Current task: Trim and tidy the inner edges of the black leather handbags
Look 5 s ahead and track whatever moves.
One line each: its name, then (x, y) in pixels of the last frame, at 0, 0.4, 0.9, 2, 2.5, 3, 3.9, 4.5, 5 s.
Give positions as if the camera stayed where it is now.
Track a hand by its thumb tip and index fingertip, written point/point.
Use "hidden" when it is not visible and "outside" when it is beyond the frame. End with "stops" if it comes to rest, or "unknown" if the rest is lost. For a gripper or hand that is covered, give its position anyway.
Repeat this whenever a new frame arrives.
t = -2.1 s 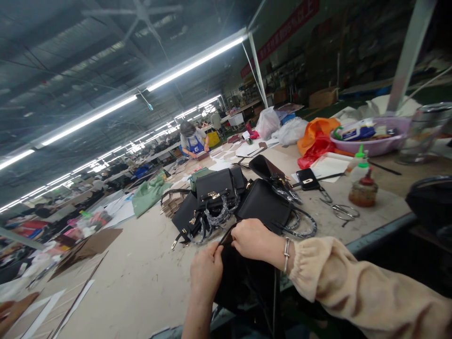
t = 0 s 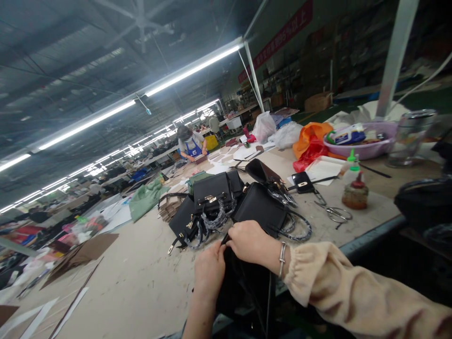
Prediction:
black leather handbag with tan lining: (244, 285) (246, 285) (246, 283) (248, 287) (248, 287) (247, 286) (247, 277) (229, 279) (219, 289)
left hand: (222, 247)/(224, 249) (223, 247)/(227, 251) (224, 247)/(226, 255) (227, 246)/(229, 254) (230, 248)/(231, 240) (229, 245)/(232, 244) (224, 235)/(224, 240) (206, 245)/(207, 249) (188, 262)/(192, 271)
right hand: (229, 242)/(234, 241) (235, 239)/(239, 242) (234, 236)/(237, 238) (235, 237)/(240, 240) (235, 238)/(239, 239) (236, 237)/(239, 239) outside/(237, 315) (288, 303)/(275, 298) (244, 273)/(240, 252)

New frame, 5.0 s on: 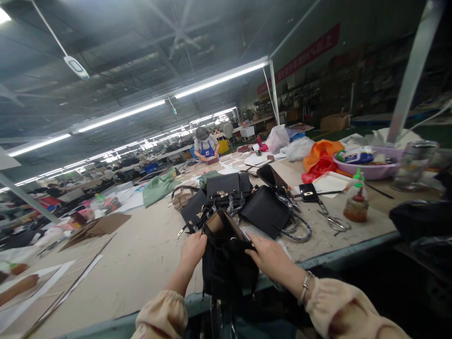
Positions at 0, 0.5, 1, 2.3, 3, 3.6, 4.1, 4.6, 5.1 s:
black leather handbag with tan lining: (228, 259) (226, 247) (231, 246) (236, 235) (232, 239) (234, 240) (233, 240) (238, 230) (239, 238)
left hand: (203, 235)/(206, 244) (199, 245)/(201, 254) (235, 236)/(226, 234) (233, 218)/(232, 223) (233, 219)/(234, 223) (234, 217)/(234, 222) (235, 217)/(234, 222) (242, 236)/(231, 229) (218, 249)/(217, 249)
right hand: (250, 249)/(248, 234) (242, 225)/(239, 220) (236, 224)/(233, 221) (245, 213)/(245, 221) (246, 225)/(234, 213) (239, 218)/(236, 218) (240, 215)/(239, 219) (243, 212)/(243, 216) (251, 211)/(252, 215)

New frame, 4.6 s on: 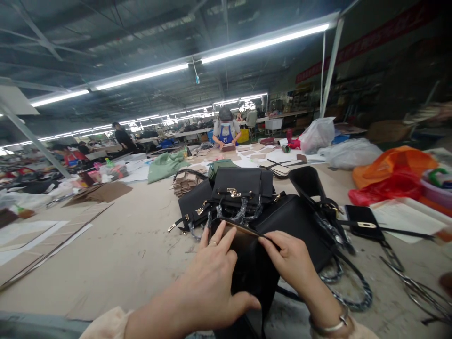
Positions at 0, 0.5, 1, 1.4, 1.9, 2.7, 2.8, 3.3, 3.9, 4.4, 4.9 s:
black leather handbag with tan lining: (249, 273) (248, 289) (257, 275) (243, 285) (247, 278) (249, 277) (249, 275) (245, 274) stops
left hand: (257, 298)/(238, 268) (208, 302)/(205, 299) (235, 300)/(249, 294) (216, 265)/(207, 274) (224, 251)/(226, 241) (239, 239)/(235, 247) (236, 234)/(232, 242) (235, 230)/(231, 238) stops
right hand: (262, 238)/(260, 244) (278, 241)/(276, 247) (273, 241)/(274, 249) (277, 242)/(277, 248) (272, 243)/(274, 250) (272, 243)/(274, 250) (272, 242)/(274, 251) (272, 241)/(273, 250) (269, 244)/(277, 253) (260, 242)/(264, 242) (256, 237)/(266, 248)

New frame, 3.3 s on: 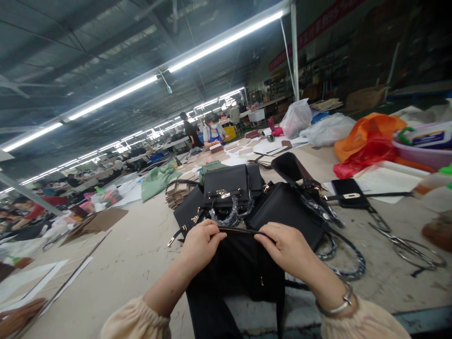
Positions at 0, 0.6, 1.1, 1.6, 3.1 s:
left hand: (224, 232)/(222, 241) (224, 231)/(221, 240) (224, 230)/(221, 240) (225, 230)/(221, 239) (222, 242)/(217, 249)
right hand: (259, 235)/(262, 243) (257, 238)/(266, 245) (248, 238)/(253, 237) (244, 235)/(257, 243) (245, 234)/(252, 243)

